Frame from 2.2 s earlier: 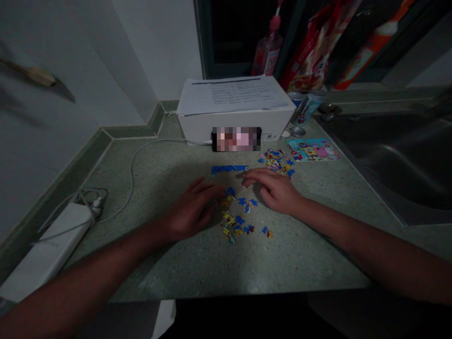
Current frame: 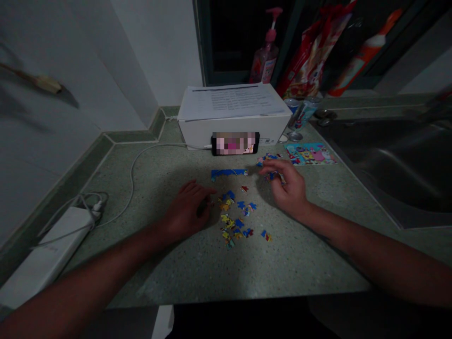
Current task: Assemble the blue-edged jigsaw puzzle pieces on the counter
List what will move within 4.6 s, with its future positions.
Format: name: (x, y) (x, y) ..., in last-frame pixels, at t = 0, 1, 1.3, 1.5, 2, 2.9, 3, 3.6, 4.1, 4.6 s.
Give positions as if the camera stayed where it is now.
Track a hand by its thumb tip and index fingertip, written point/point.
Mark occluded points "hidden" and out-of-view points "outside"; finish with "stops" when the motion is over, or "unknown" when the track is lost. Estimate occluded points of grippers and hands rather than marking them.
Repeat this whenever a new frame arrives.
blue puzzle piece with pale patch: (253, 205) (253, 205) (253, 205) (253, 205) (253, 205) (253, 205) (253, 205) (253, 205) (254, 204) (258, 193)
right hand: (271, 180)/(262, 164) (271, 181)/(259, 166) (270, 182)/(258, 166) (270, 182)/(258, 166) (270, 181)/(258, 166) (267, 181)/(256, 166) (268, 180)/(256, 166) (264, 190)/(249, 181) (254, 209)/(238, 199) (259, 195)/(244, 184)

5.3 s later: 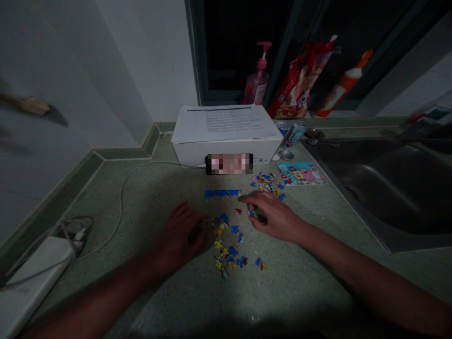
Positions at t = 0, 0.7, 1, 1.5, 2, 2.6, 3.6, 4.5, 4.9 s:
blue puzzle piece with pale patch: (252, 214) (253, 208) (253, 210) (254, 207) (253, 205) (246, 193) stops
left hand: (202, 225)/(209, 220) (202, 233)/(213, 227) (204, 236)/(215, 228) (201, 232)/(211, 228) (204, 210)/(211, 203) (211, 205)/(217, 198) (212, 206)/(217, 201) (212, 205)/(217, 200) (211, 207)/(221, 202)
right hand: (253, 216)/(239, 203) (253, 211)/(242, 202) (255, 213)/(241, 204) (252, 212)/(248, 206) (254, 208)/(250, 206) (245, 195)/(244, 193) (245, 194)/(242, 192) stops

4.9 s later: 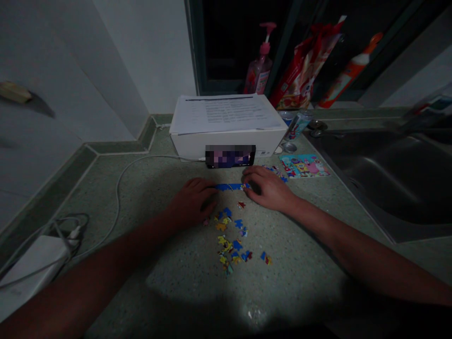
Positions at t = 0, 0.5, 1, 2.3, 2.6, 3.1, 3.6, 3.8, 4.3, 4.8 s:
left hand: (213, 202)/(223, 196) (214, 200)/(221, 196) (213, 200)/(218, 194) (207, 197)/(214, 188) (203, 199)/(210, 188) stops

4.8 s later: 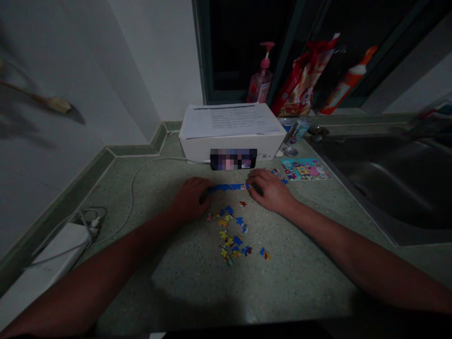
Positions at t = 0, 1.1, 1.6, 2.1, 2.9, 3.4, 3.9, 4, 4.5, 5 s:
dark blue puzzle piece: (230, 210) (230, 210) (230, 210) (230, 210) (233, 209) (252, 185) stops
right hand: (250, 189)/(246, 186) (257, 193)/(244, 191) (251, 196)/(242, 196) (232, 215)/(225, 205) (235, 211)/(234, 213) (252, 181)/(250, 182) (251, 183)/(247, 184) (253, 183)/(248, 184) (252, 187)/(246, 184) (252, 187)/(247, 185)

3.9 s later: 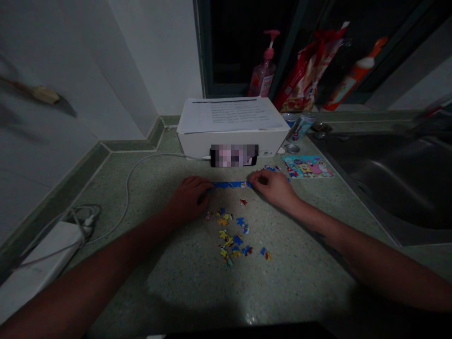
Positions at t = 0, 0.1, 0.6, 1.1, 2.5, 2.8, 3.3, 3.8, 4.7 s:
right hand: (252, 181)/(248, 182) (254, 181)/(249, 182) (252, 185)/(247, 182) (253, 185)/(248, 183) (256, 185)/(249, 182) (257, 184)/(251, 183) (253, 198)/(248, 201) (243, 224)/(238, 221) (246, 226)/(241, 221)

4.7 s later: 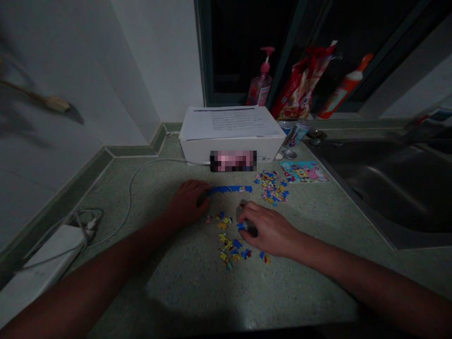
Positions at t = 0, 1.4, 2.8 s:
bright blue knobbed puzzle piece: (241, 226) (242, 221) (253, 190)
right hand: (245, 229)/(240, 225) (247, 220)/(246, 225) (255, 193)/(250, 194)

